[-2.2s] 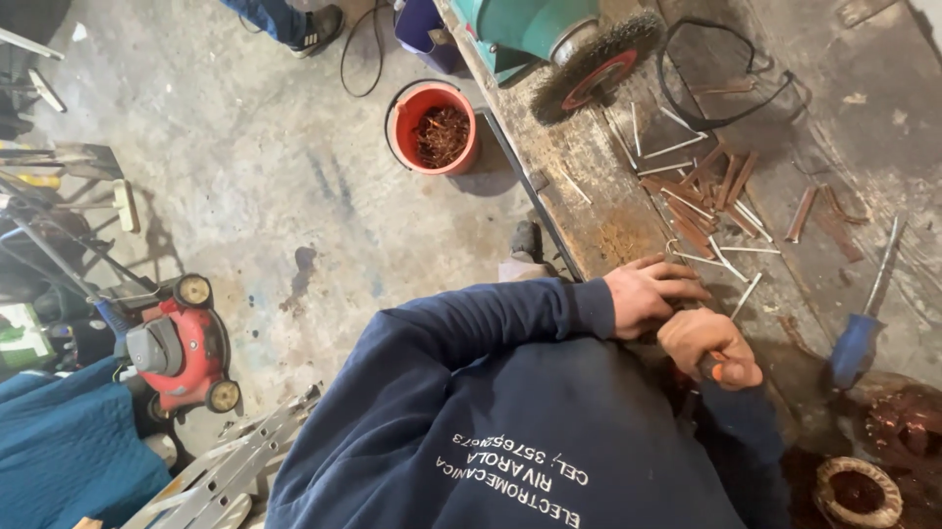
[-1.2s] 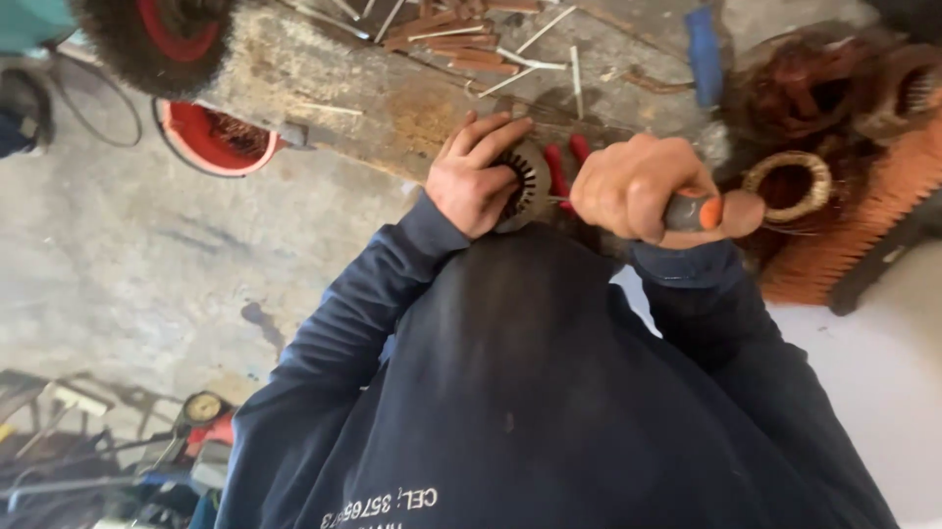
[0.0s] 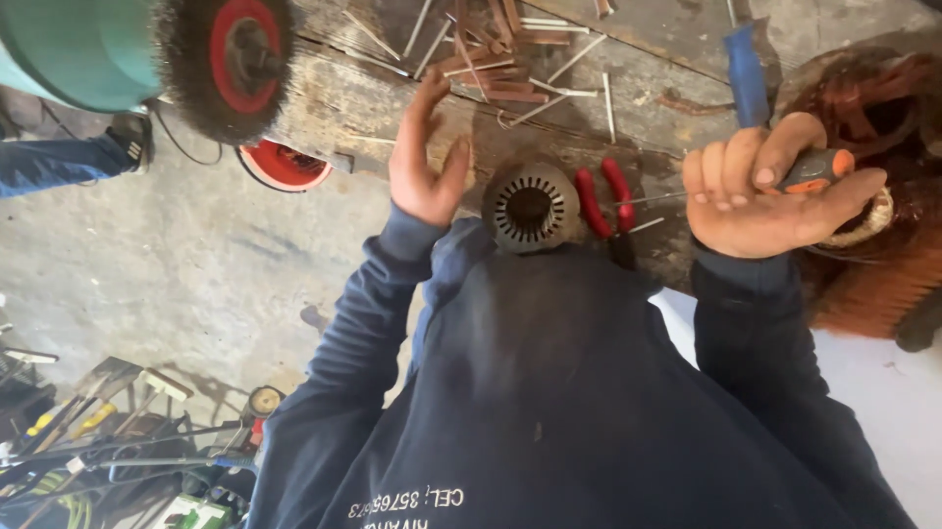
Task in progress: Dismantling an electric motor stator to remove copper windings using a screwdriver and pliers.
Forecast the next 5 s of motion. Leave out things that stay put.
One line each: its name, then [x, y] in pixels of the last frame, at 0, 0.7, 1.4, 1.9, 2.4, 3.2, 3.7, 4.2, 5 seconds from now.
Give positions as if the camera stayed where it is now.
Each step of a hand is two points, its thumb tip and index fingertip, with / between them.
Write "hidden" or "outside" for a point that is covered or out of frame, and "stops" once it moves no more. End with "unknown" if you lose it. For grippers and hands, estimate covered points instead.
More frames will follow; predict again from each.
slotted metal stator core: [530, 207] [526, 199] [529, 189] [527, 189] [521, 184] [522, 185] [517, 183] [519, 188] [526, 189]
gray and orange screwdriver: [758, 179] [662, 193] [632, 177] [613, 167] [592, 168] [621, 170] [593, 178] [611, 203] [666, 243]
left hand: [459, 144]/[436, 88] [536, 247]/[550, 161] [539, 242]/[543, 181] [537, 244]/[550, 179] [533, 241]/[548, 174] [532, 238]/[549, 173] [532, 238]/[548, 173] [529, 237]/[541, 162] [532, 237]/[545, 174]
right hand: [885, 181]/[764, 189] [757, 218]/[662, 197] [705, 205]/[631, 174] [664, 202]/[611, 147] [622, 206]/[599, 149] [688, 205]/[629, 150] [632, 215]/[596, 153] [700, 222]/[605, 208] [713, 283]/[676, 279]

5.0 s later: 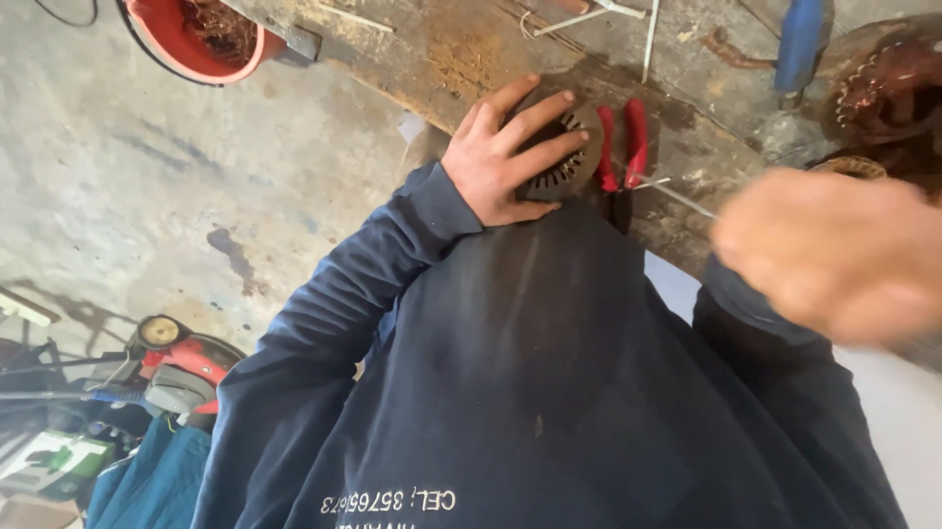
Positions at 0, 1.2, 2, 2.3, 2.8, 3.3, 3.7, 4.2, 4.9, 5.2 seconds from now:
slotted metal stator core: [553, 147] [543, 141] [548, 137] [547, 137] [555, 144] [579, 118] [562, 103] [564, 104] [523, 144] [427, 185]
gray and orange screwdriver: [787, 247] [673, 196] [748, 176] [741, 175] [764, 161] [845, 169] [811, 125] [808, 122] [826, 236] [708, 250]
left hand: [544, 202]/[582, 133] [537, 200]/[578, 129] [547, 194]/[582, 128] [546, 194]/[581, 123] [546, 205]/[589, 130] [570, 184]/[587, 127] [566, 167]/[588, 114] [567, 160]/[595, 107] [530, 211]/[521, 176] [398, 225]/[418, 147]
right hand: [882, 311]/[770, 285] [796, 233]/[666, 223] [936, 204]/[761, 202] [915, 199]/[746, 197] [912, 168]/[787, 175] outside/[856, 188] outside/[828, 150] outside/[828, 134] [838, 268]/[813, 223] [654, 246]/[674, 250]

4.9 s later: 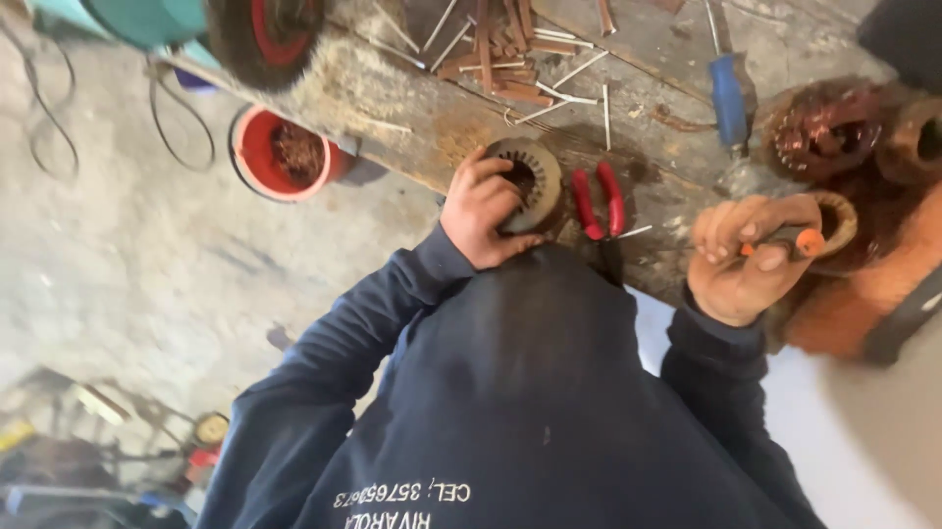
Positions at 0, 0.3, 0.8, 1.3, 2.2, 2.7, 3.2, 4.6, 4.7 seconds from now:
slotted metal stator core: [520, 187] [439, 215] [435, 259] [437, 259] [442, 210] [472, 181] [491, 194] stops
gray and orange screwdriver: [765, 241] [677, 265] [558, 292] [529, 280] [598, 142] [678, 213] [578, 153] [547, 158] [545, 159]
left hand: [528, 243]/[519, 212] [413, 243]/[434, 188] [350, 262]/[415, 212] [376, 272]/[431, 224] [430, 238]/[427, 188] [494, 231]/[478, 200] [521, 186]/[531, 163] [519, 184]/[531, 173] [518, 184]/[530, 174]
right hand: [774, 263]/[758, 234] [629, 262]/[649, 268] [478, 299]/[485, 276] [471, 286]/[461, 273] [575, 157]/[587, 131] [762, 213]/[661, 216] [641, 175]/[583, 139] [580, 187]/[544, 137] [580, 188]/[546, 139]

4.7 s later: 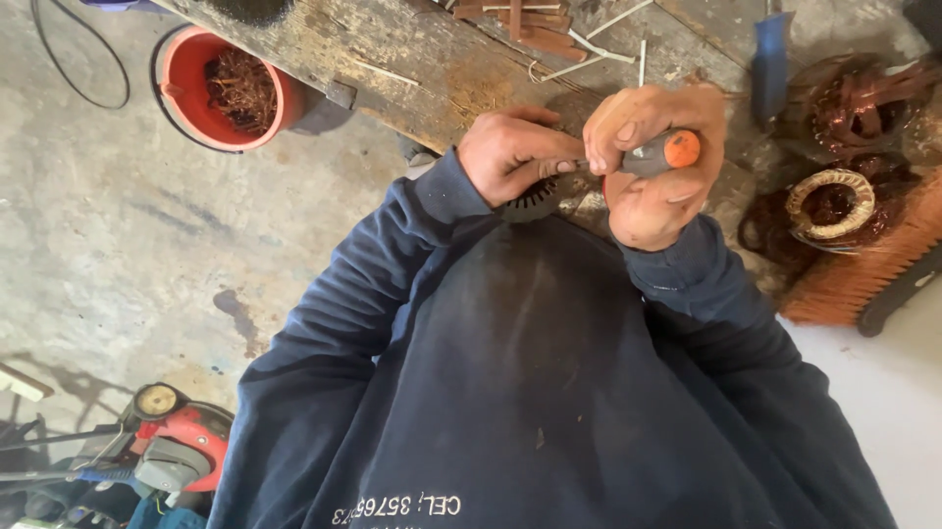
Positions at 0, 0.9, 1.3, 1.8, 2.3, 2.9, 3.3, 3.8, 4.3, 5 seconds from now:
gray and orange screwdriver: [645, 154] [629, 221] [605, 219] [758, 248] [681, 177] [608, 192] [672, 214] [712, 180] [703, 175] [676, 162]
left hand: [565, 166]/[580, 155] [554, 175]/[580, 165] [555, 174]/[575, 160] [575, 175]/[590, 162] [561, 163]/[590, 154] [553, 153]/[573, 138] [549, 144]/[580, 124] [556, 148]/[593, 140] [553, 163]/[593, 151] [552, 168]/[583, 152]
right hand: [697, 194]/[639, 128] [628, 243]/[622, 193] [621, 259]/[607, 197] [897, 342]/[785, 263] [768, 215]/[711, 156] [601, 226]/[594, 171] [752, 252]/[681, 199] [851, 206]/[724, 187] [816, 195]/[705, 200] [764, 166]/[680, 201]

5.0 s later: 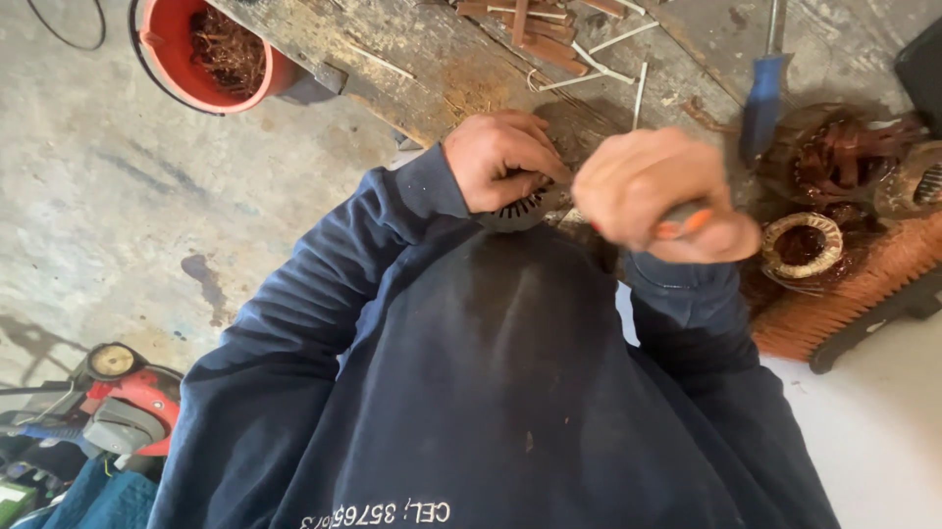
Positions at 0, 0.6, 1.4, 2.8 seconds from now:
slotted metal stator core: [514, 187] [526, 164] [522, 181] [528, 200]
gray and orange screwdriver: [655, 210] [731, 186] [749, 241] [672, 211]
left hand: [532, 184]/[565, 174] [529, 184]/[535, 168] [523, 199]/[518, 189] [549, 203]/[565, 191]
right hand: [739, 234]/[652, 246] [863, 198]/[757, 220] [879, 272]/[755, 273] [771, 241]/[670, 188]

